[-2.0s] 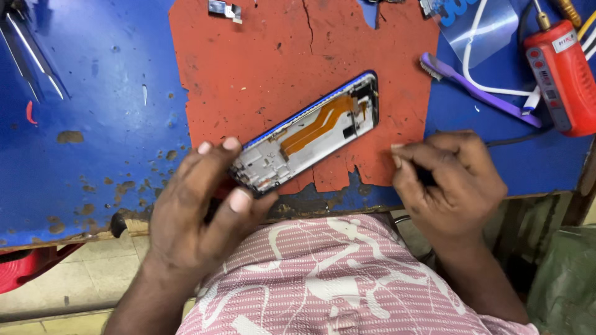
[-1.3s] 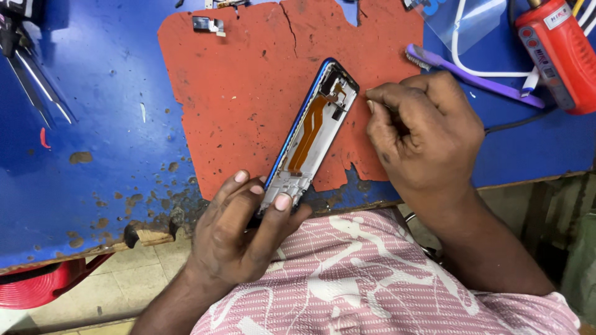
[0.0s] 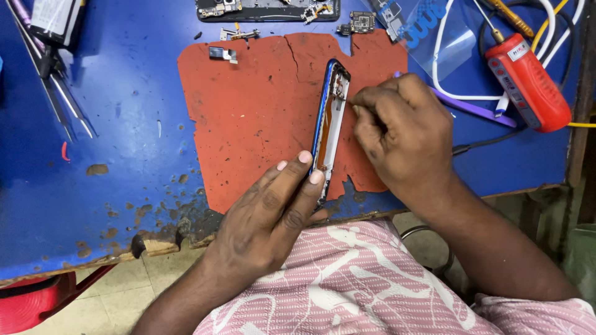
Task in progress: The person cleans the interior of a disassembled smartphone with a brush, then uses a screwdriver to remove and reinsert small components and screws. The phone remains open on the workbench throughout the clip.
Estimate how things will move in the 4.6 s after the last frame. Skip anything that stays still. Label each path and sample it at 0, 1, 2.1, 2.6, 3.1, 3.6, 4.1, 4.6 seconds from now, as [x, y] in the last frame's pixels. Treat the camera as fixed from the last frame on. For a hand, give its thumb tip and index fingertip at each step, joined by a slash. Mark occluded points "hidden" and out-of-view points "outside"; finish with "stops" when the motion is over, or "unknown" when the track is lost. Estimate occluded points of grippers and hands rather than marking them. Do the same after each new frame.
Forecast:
blue-edged phone frame with orange cable: [330, 130] [318, 122] [329, 119] [327, 118] stops
thin metal scraper blade: [344, 100] [331, 157] [338, 131] [335, 145] [336, 141] [335, 141] [333, 149] [331, 160]
left hand: [324, 214]/[322, 175] [314, 202]/[306, 159] [315, 202]/[316, 164] [317, 200]/[312, 163] [317, 202]/[313, 163] [316, 199]/[310, 161] stops
right hand: [357, 106]/[361, 98] [341, 162]/[342, 151] [345, 136]/[349, 128] [344, 152]/[347, 142] [343, 146]/[346, 137] [343, 148]/[346, 139] [344, 156]/[345, 146] [343, 168]/[345, 158]

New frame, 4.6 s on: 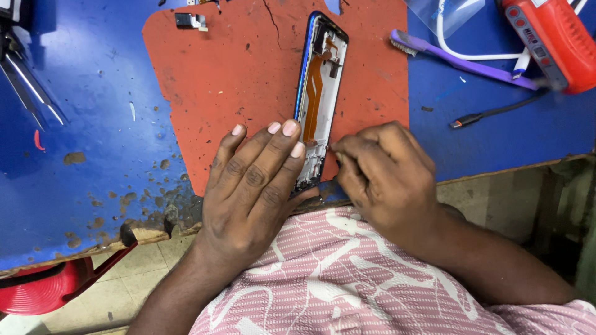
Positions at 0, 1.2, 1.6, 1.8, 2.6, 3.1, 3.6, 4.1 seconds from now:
blue-edged phone frame with orange cable: [319, 99] [323, 98] [298, 100] [276, 110] [249, 150] stops
thin metal scraper blade: [329, 148] [323, 181] [389, 144] [375, 149] [323, 169] [236, 180] [240, 181] [240, 176]
left hand: [313, 192]/[299, 148] [317, 189]/[299, 144] [263, 157]/[251, 123] [213, 148]/[206, 114] [145, 175]/[138, 166] [193, 198]/[188, 152] [197, 192]/[162, 134] [197, 192]/[163, 135]
right hand: [342, 157]/[343, 145] [338, 190]/[337, 178] [393, 150]/[396, 131] [383, 169]/[371, 158] [331, 151]/[327, 155] [249, 178]/[237, 170] [256, 180]/[240, 175] [257, 176]/[242, 170]

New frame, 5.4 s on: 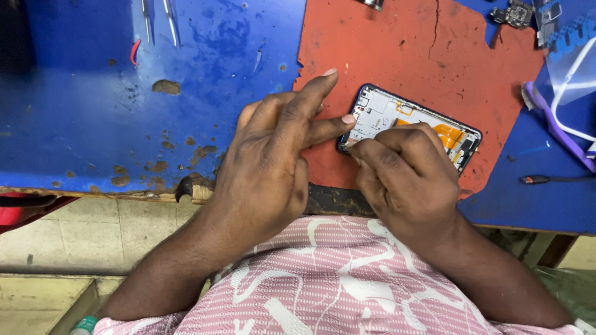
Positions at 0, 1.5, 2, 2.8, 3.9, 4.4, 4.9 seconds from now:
left hand: [297, 146]/[326, 70] [291, 152]/[329, 65] [289, 148]/[327, 64] [292, 148]/[333, 58] [295, 143]/[331, 55] [299, 140]/[331, 59] [300, 139]/[327, 59]
right hand: [360, 153]/[357, 143] [361, 152]/[359, 142] [362, 140]/[364, 139] [358, 151]/[364, 140] [357, 155]/[356, 138] [361, 162]/[350, 141] [377, 175]/[360, 145]

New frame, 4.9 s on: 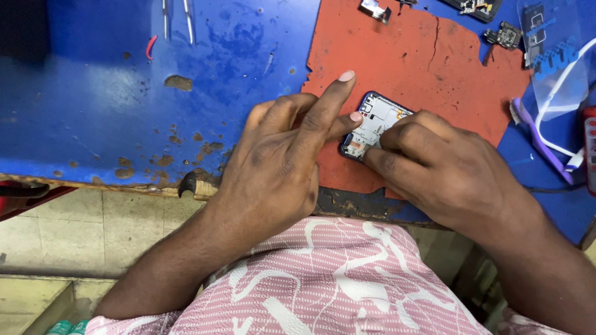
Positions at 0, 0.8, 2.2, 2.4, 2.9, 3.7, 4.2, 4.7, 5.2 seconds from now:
purple toothbrush: [542, 144] [542, 144] hidden hidden hidden [526, 128] [448, 169] [459, 181] [467, 181]
left hand: [310, 146]/[342, 73] [312, 145]/[343, 74] [310, 140]/[337, 75] [308, 139]/[338, 76] [294, 139]/[335, 66] [336, 160]/[395, 81] [336, 164]/[377, 80] stops
right hand: [381, 182]/[365, 153] [373, 166]/[362, 148] [404, 191]/[393, 171] [416, 197]/[401, 173] [447, 206]/[428, 184] [516, 156]/[525, 145] [471, 173]/[477, 167] [474, 206]/[474, 184] [479, 203]/[484, 182]

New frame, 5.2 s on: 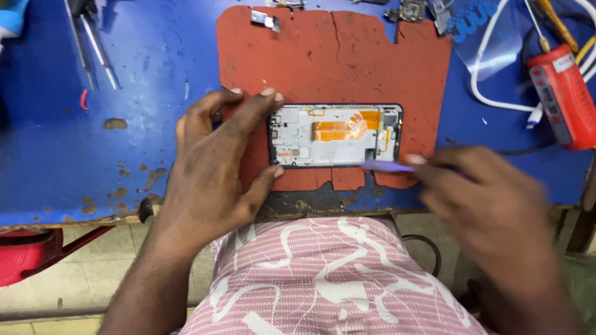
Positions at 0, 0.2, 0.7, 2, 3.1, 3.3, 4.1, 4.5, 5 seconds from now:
blue-edged phone frame with orange cable: [335, 136] [335, 136] [335, 136] [417, 226] [350, 116] [348, 120] [333, 138] [322, 140] [322, 140]
purple toothbrush: [405, 167] [381, 138] [371, 107] [461, 117] [472, 107] stops
small black component with flex tab: [264, 20] [264, 20] [264, 20] [264, 20] [264, 20] [264, 20] [264, 20] [264, 20] [275, 33]
left hand: [277, 172]/[271, 94] [280, 173]/[273, 95] [277, 174]/[272, 93] [373, 270]/[369, 229] [278, 124]/[285, 92] [275, 118]/[284, 93] [226, 106]/[218, 70] [251, 36]/[253, 8] [268, 44]/[249, 19]
right hand: [425, 187]/[420, 165] [409, 157]/[403, 136] [409, 128]/[397, 110] [476, 130]/[486, 118] [398, 132]/[394, 110] [400, 135]/[398, 106] [387, 146]/[387, 147] [372, 186]/[377, 152] [353, 166]/[357, 143]

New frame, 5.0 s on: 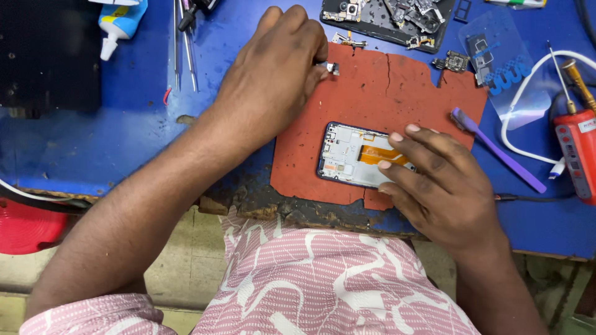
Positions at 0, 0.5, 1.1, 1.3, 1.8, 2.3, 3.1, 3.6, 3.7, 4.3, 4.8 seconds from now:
blue-edged phone frame with orange cable: [374, 158] [374, 158] [374, 158] [374, 158] [374, 158] [374, 158] [374, 148] [375, 147] [376, 144] [377, 139] [380, 137]
small black component with flex tab: [331, 69] [333, 113] [335, 166] [332, 167] [336, 166] [314, 111] [315, 118] [306, 141] [305, 143] [316, 148] [321, 151]
left hand: [324, 76]/[314, 55] [317, 89]/[318, 74] [332, 179]/[336, 145] [324, 180]/[341, 148] [330, 172]/[335, 152] [306, 113]/[307, 103] [307, 122]/[309, 115] [301, 146]/[304, 139] [300, 146]/[304, 141] [310, 153]/[316, 141] [314, 158]/[314, 150]
right hand: [383, 187]/[390, 166] [399, 166]/[406, 154] [343, 172]/[351, 158] [348, 171]/[350, 158] [350, 164]/[355, 151] [374, 194]/[386, 136] [372, 199]/[386, 133] [370, 197]/[396, 128] [370, 195]/[401, 129] [369, 190]/[411, 132] [369, 186]/[417, 131]

